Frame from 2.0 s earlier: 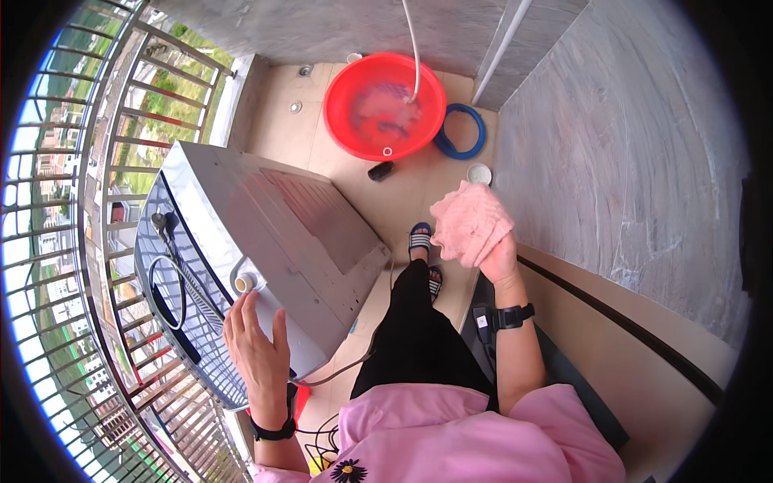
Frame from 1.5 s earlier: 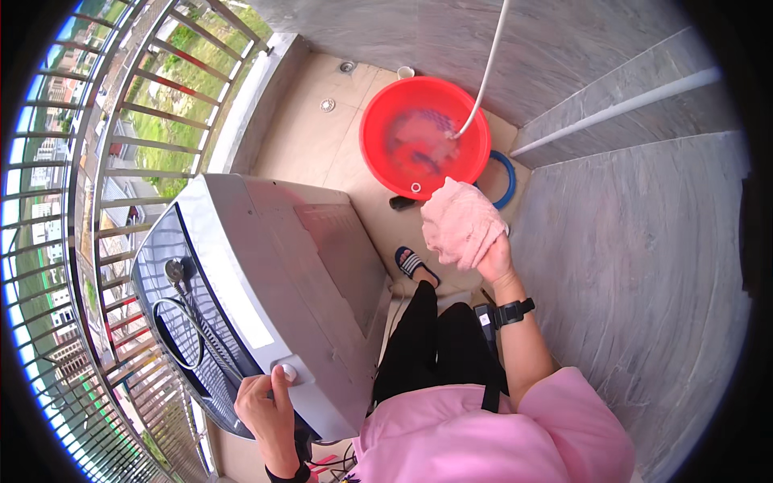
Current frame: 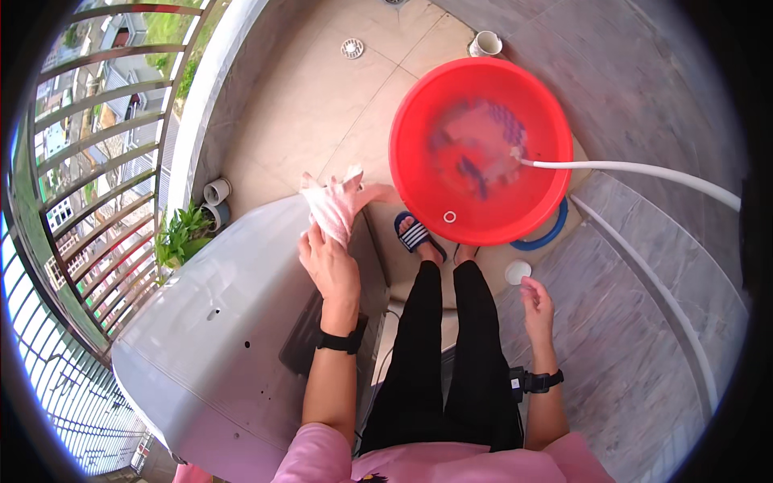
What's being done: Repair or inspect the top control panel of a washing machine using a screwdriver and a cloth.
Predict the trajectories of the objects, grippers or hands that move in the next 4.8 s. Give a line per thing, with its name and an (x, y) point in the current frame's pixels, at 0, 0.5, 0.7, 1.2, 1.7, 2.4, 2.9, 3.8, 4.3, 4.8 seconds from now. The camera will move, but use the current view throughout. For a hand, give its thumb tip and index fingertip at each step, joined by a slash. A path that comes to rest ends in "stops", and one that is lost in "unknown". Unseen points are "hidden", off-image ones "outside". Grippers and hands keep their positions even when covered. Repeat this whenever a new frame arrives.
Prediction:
pink cloth: (336, 205) (355, 193) (352, 178) (355, 182) (355, 176) (354, 177) (363, 202) (367, 202) (349, 171) (350, 184)
left hand: (335, 250)/(330, 226) (364, 219)/(347, 202) (365, 191)/(346, 181) (361, 196)/(349, 181) (338, 183)/(350, 165) (365, 198)/(358, 193) (375, 207)/(380, 200) (374, 218)/(369, 207) (373, 188)/(359, 180) (367, 205)/(367, 198)
right hand: (524, 292)/(524, 281) (547, 309)/(545, 303) (547, 308)/(545, 304) (529, 311)/(528, 306) (521, 312)/(520, 308) (528, 316)/(526, 312) (525, 312)/(522, 307) (527, 312)/(525, 309) (533, 306)/(532, 301) (534, 307)/(532, 303)

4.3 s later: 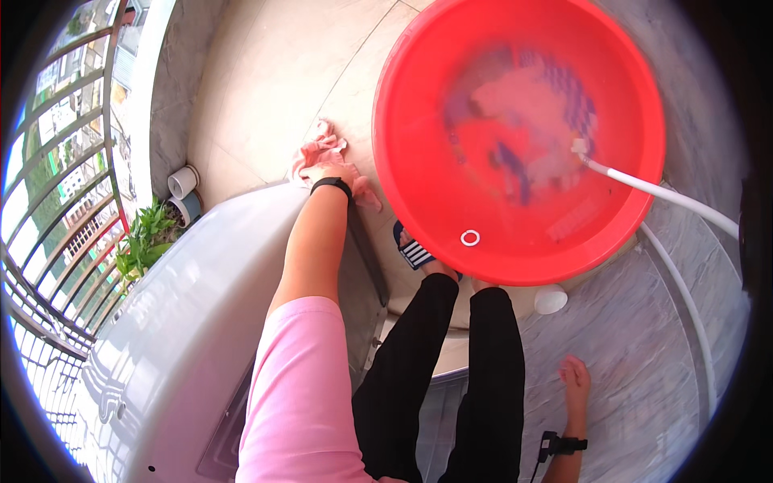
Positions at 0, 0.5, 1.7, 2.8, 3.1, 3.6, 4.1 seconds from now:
pink cloth: (326, 157) (329, 174) (339, 165) (346, 179) (357, 279) (598, 230) (549, 134)
left hand: (361, 181)/(342, 169) (354, 204)/(355, 194) (352, 214)/(357, 201) (367, 230)/(364, 218) (400, 299)/(399, 281) (536, 273)/(542, 223) (506, 175)/(471, 154)
right hand: (568, 367)/(567, 359) (569, 371)/(567, 363) (559, 366)/(555, 359) (572, 393)/(570, 384) (578, 392)/(575, 383) (600, 371)/(599, 359) (593, 311)/(615, 282)

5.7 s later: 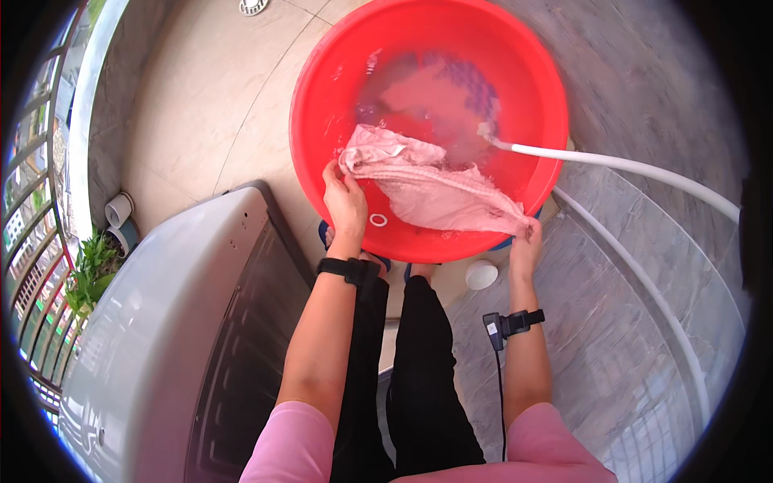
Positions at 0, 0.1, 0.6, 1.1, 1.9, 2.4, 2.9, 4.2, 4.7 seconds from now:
pink cloth: (432, 187) (422, 186) (426, 179) (448, 186) (450, 205) (477, 183) (422, 175) (431, 196) (394, 163)
left hand: (345, 173)/(337, 169) (362, 176)/(349, 167) (414, 185)/(412, 181) (433, 208)/(438, 194) (422, 174)/(438, 188) (400, 176)/(388, 167) (373, 167)/(359, 173) (406, 171)/(410, 177) (373, 163)/(372, 176)
right hand: (518, 220)/(520, 218) (489, 209)/(514, 185) (449, 212)/(457, 197) (504, 190)/(498, 191) (463, 265)/(487, 260) (580, 228)/(577, 227) (462, 173)/(494, 154) (454, 164)/(442, 176) (427, 173)/(438, 161)

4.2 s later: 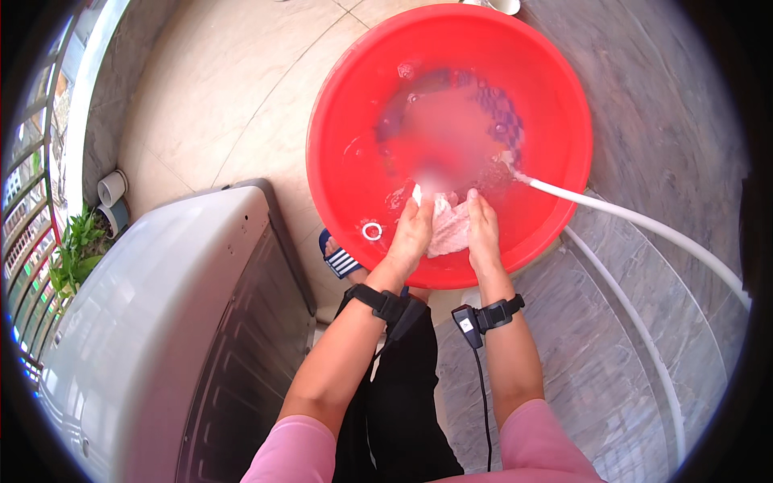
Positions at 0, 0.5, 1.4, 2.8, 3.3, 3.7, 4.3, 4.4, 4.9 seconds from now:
pink cloth: (447, 223) (408, 181) (448, 194) (444, 185) (428, 166) (473, 273) (510, 287) (520, 281) (621, 357)
left hand: (425, 194)/(426, 200) (388, 178)/(383, 191) (446, 226)/(456, 246) (386, 168)/(373, 158) (416, 249)/(433, 225) (459, 282)/(456, 226) (489, 241)/(497, 196) (533, 269)/(525, 204) (631, 343)/(620, 341)
right hand: (476, 194)/(460, 204) (441, 195)/(453, 185) (460, 206)/(453, 227) (522, 207)/(520, 195) (417, 229)/(429, 205) (487, 312)/(483, 278) (546, 332)/(546, 313) (556, 340)/(571, 287) (655, 330)/(652, 307)

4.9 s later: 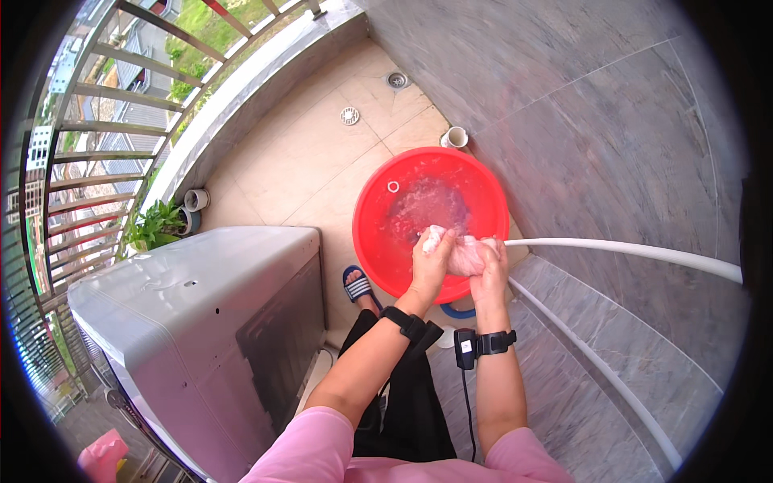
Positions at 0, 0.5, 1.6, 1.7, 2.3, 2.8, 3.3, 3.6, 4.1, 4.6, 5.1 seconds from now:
pink cloth: (463, 252) (486, 259) (559, 347) (561, 354) (522, 384) (600, 350) (581, 398) (539, 411) (572, 384) (465, 389) (212, 389)
left hand: (453, 236)/(452, 239) (483, 262)/(481, 247) (558, 263)/(564, 275) (562, 272)/(563, 279) (574, 345)/(540, 343) (601, 348)/(592, 331) (553, 341)/(569, 340) (540, 342)/(553, 343) (547, 360)/(545, 341) (443, 380)/(419, 371) (334, 470)/(317, 440)
right hand: (480, 246)/(479, 241) (500, 279)/(490, 258) (581, 397)/(580, 402) (578, 411)/(576, 422) (460, 448)/(450, 450) (610, 345)/(602, 298) (620, 420)/(615, 427) (562, 478)/(544, 477) (604, 389)/(594, 387) (464, 365)/(429, 355) (189, 393)/(164, 342)

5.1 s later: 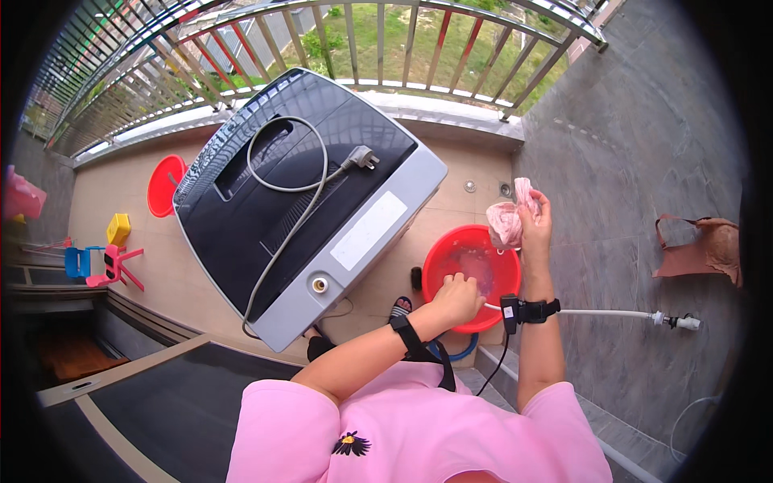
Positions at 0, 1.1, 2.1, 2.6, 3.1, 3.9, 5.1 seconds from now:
pink cloth: (510, 216) (329, 287) (209, 358) (205, 378) (228, 324) (273, 305) (152, 246)
left hand: (484, 299)/(471, 286) (308, 352)/(315, 340) (202, 334)/(223, 330) (194, 374)/(234, 355) (204, 330)/(244, 318) (255, 314)/(271, 302) (152, 211)/(169, 210)
right hand: (519, 208)/(529, 194) (318, 291)/(329, 267) (205, 370)/(233, 363) (192, 393)/(205, 398) (249, 313)/(263, 307) (324, 261)/(330, 249) (176, 326)/(188, 337)

